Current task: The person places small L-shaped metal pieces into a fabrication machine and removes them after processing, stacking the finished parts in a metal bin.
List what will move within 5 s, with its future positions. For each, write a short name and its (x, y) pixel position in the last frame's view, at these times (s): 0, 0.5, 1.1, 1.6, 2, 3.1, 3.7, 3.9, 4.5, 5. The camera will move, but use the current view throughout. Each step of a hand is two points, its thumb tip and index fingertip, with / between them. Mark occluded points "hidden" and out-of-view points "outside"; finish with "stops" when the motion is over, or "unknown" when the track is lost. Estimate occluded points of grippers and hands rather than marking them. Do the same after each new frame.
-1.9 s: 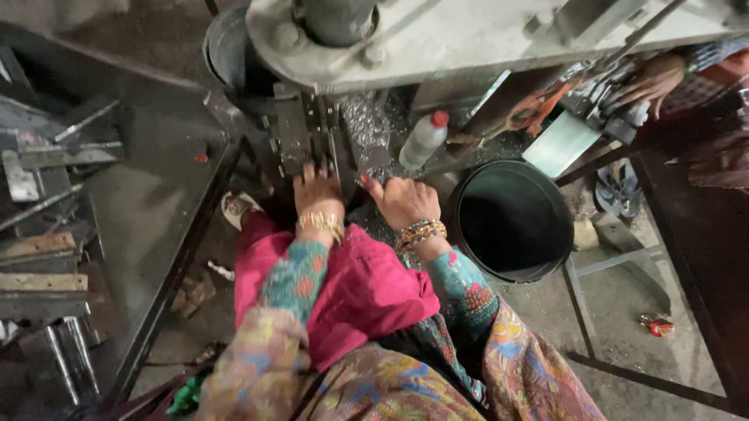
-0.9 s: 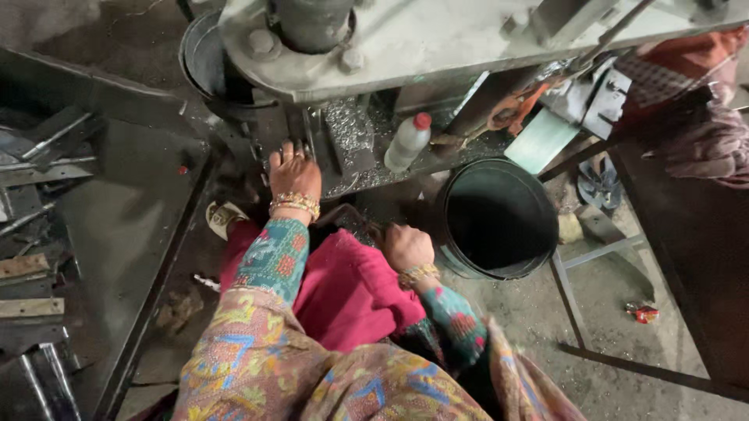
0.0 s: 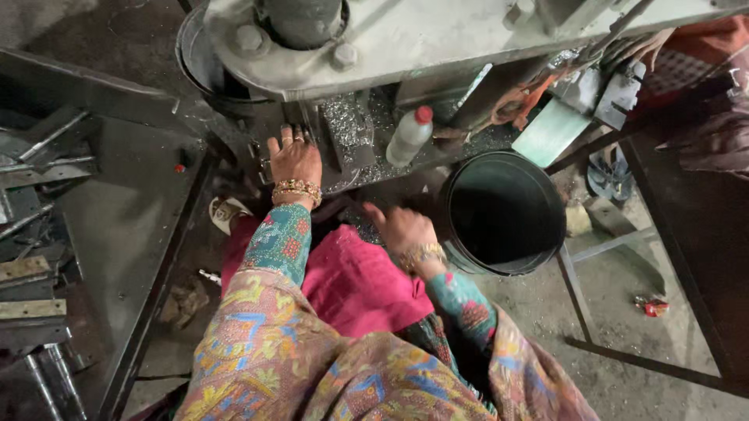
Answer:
steel hinge: (298, 122) (292, 119) (324, 170) (311, 134) (306, 145) (307, 131) (303, 126) (307, 127) (298, 124) (330, 122)
bent metal lever handle: (363, 212) (370, 223) (370, 206) (381, 195) (378, 196) (362, 198) (361, 200) (375, 231) (373, 230) (390, 214)
left hand: (308, 146)/(303, 136) (300, 136)/(295, 125) (317, 209)/(315, 182) (319, 164)/(317, 160) (308, 170)/(303, 164) (316, 171)/(313, 170) (315, 156)/(312, 158) (313, 158)/(310, 157) (311, 148)/(306, 150) (248, 167)/(231, 163)
right hand: (367, 212)/(392, 228) (372, 224)/(395, 238) (375, 178)/(390, 179) (385, 174)/(395, 185) (382, 176)/(395, 180) (366, 199)/(393, 216) (373, 208)/(396, 225) (375, 235)/(393, 249) (379, 234)/(399, 247) (402, 182)/(411, 190)

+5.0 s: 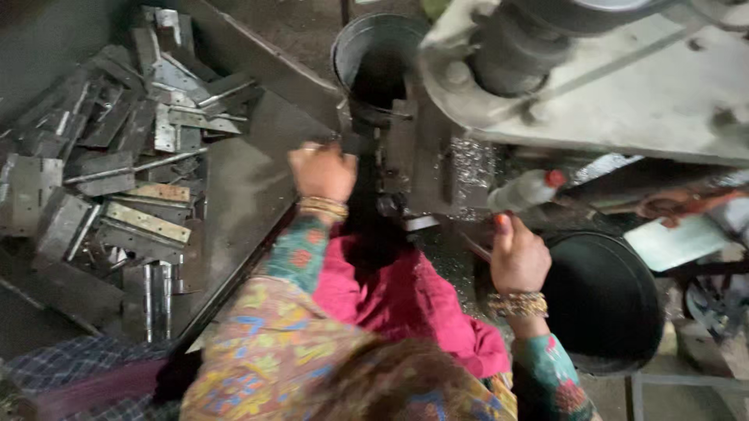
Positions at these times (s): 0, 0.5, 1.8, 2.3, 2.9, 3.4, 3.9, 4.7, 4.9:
steel hinge: hidden hidden (425, 170) (417, 149) (417, 147) (425, 138) (447, 207) (425, 166) (425, 161)
bent metal lever handle: (473, 242) (469, 247) (445, 252) (443, 244) (438, 255) (443, 257) (470, 239) (455, 224) (450, 248)
left hand: (345, 155)/(330, 147) (232, 130)/(226, 125) (414, 191)/(411, 182) (411, 179)/(406, 178) (412, 167)/(407, 166) (412, 147)/(407, 144) (412, 226)/(410, 200) (416, 191)/(410, 188) (413, 184)/(410, 177)
right hand: (499, 216)/(500, 225) (495, 219)/(500, 237) (457, 261)/(469, 280) (455, 246)/(467, 262) (448, 264)/(458, 273) (451, 268)/(464, 285) (489, 212)/(494, 213) (470, 217)/(481, 240) (461, 252)/(475, 268)

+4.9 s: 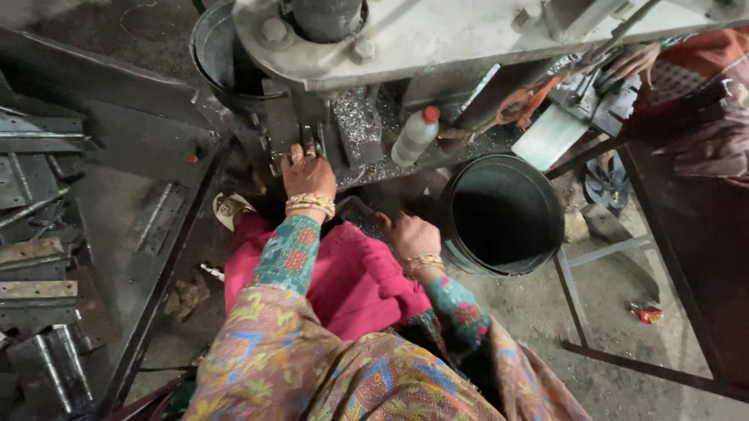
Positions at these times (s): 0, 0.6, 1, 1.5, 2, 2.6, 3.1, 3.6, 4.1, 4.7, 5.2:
steel hinge: (311, 134) (315, 145) (308, 136) (306, 124) (296, 112) (295, 119) (312, 121) (312, 121) hidden hidden hidden
steel hinge: (159, 218) (159, 218) (159, 218) (159, 218) (159, 218) (159, 218) (171, 217) (169, 206) (312, 142) (312, 159) (309, 129)
bent metal lever handle: (371, 212) (373, 219) (371, 222) (371, 222) (369, 211) (374, 224) (370, 211) (371, 206) (368, 193) (368, 220) (363, 197)
left hand: (321, 163)/(318, 157) (321, 174)/(319, 172) (322, 164)/(319, 163) (318, 151)/(315, 150) (306, 129)/(305, 131) (309, 142)/(308, 140) (185, 230)/(138, 202) (167, 217)/(160, 210) (318, 163)/(315, 144) (328, 189)/(324, 174) (320, 156)/(318, 155)
right hand: (379, 211)/(400, 223) (380, 220)/(399, 239) (378, 225)/(397, 242) (379, 229)/(392, 237) (377, 219)/(398, 233) (380, 229)/(400, 243) (382, 192)/(393, 182) (377, 185)/(392, 182) (370, 178)/(390, 180) (375, 219)/(397, 232) (361, 193)/(390, 209)

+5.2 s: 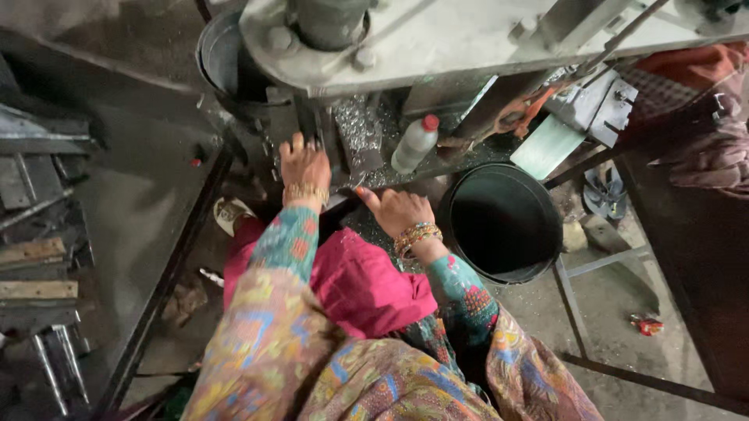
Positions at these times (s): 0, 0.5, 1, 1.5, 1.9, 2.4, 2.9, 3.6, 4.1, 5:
steel hinge: (309, 129) (309, 145) (314, 147) (308, 141) (305, 127) (306, 117) (336, 175) (312, 145) (312, 147) (305, 125)
bent metal lever handle: (363, 196) (367, 220) (371, 222) (368, 223) (368, 223) (374, 224) (376, 198) (374, 191) (371, 221) (369, 218)
left hand: (320, 157)/(318, 155) (321, 168)/(319, 165) (323, 171)/(319, 168) (320, 168)/(316, 165) (315, 155)/(311, 158) (308, 137)/(305, 138) (325, 198)/(324, 180) (320, 184)/(317, 177) (319, 176)/(316, 172) (315, 145)/(313, 147)
right hand: (361, 192)/(390, 209) (372, 221)/(394, 235) (379, 224)/(398, 242) (376, 229)/(387, 237) (374, 225)/(394, 242) (380, 227)/(391, 235) (376, 170)/(391, 182) (379, 163)/(390, 181) (379, 221)/(398, 239) (378, 220)/(395, 233)

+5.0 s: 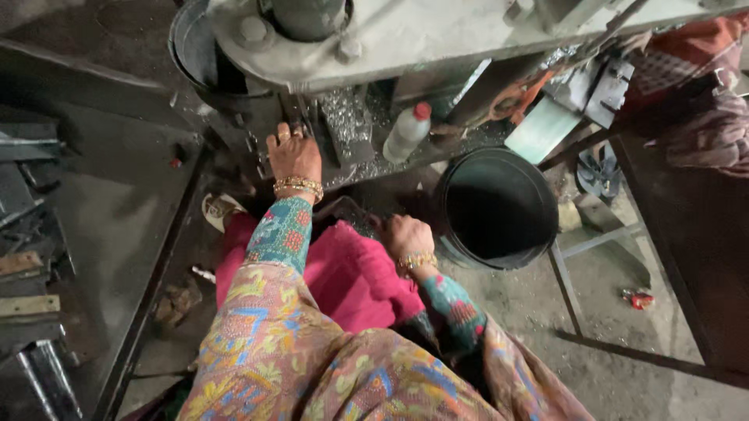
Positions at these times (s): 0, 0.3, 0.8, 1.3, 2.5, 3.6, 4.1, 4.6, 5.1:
steel hinge: (298, 120) (300, 117) (291, 103) (296, 128) (311, 104) hidden hidden hidden hidden
steel hinge: hidden hidden hidden hidden (47, 191) (311, 148) (308, 132) (300, 137) (301, 123)
bent metal lever handle: (366, 214) (367, 212) (367, 215) (360, 199) (380, 202) (361, 195) (359, 196) (362, 215) (367, 219)
left hand: (309, 141)/(307, 142) (312, 144)/(310, 147) (298, 126)/(296, 127) (311, 151)/(306, 148) (95, 212)/(77, 204) (322, 176)/(318, 171) (316, 162)/(313, 163) (313, 157)/(308, 152) (310, 145)/(306, 147)
right hand: (376, 216)/(392, 229) (376, 220)/(388, 231) (371, 215)/(393, 229) (365, 181)/(388, 193) (386, 178)/(408, 182) (366, 187)/(390, 197) (365, 198)/(392, 216) (374, 215)/(394, 231) (373, 218)/(397, 236)

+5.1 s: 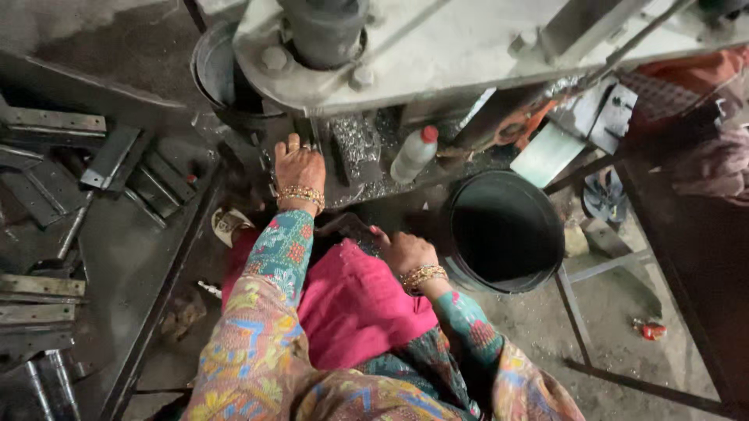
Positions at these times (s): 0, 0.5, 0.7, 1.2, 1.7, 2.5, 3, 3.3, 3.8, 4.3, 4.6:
steel hinge: (304, 134) (299, 122) (328, 162) (326, 156) (312, 150) (317, 152) (313, 136) (304, 129) (317, 134) stops
steel hinge: (115, 158) (115, 158) (115, 158) (115, 158) (115, 158) (115, 158) (115, 158) (115, 158) (115, 158) (113, 168) (96, 158)
bent metal lever handle: (369, 229) (368, 227) (371, 211) (380, 203) (370, 203) (380, 237) (376, 231) (365, 215) (386, 224) (373, 219) (377, 217)
left hand: (314, 156)/(311, 158) (311, 153)/(303, 141) (338, 202)/(314, 172) (340, 165)/(329, 157) (323, 177)/(320, 174) (324, 178)/(318, 170) (318, 165)/(314, 164) (309, 144)/(307, 146) (255, 180)/(238, 173) (122, 178)/(120, 168) (133, 171)/(122, 169)
right hand: (375, 228)/(399, 246) (378, 224)/(390, 231) (374, 192)/(391, 201) (386, 181)/(389, 188) (381, 194)/(399, 210) (383, 244)/(398, 252) (379, 238)/(401, 256) (374, 223)/(400, 236) (400, 211)/(412, 202) (382, 205)/(397, 200) (384, 199)/(396, 200)

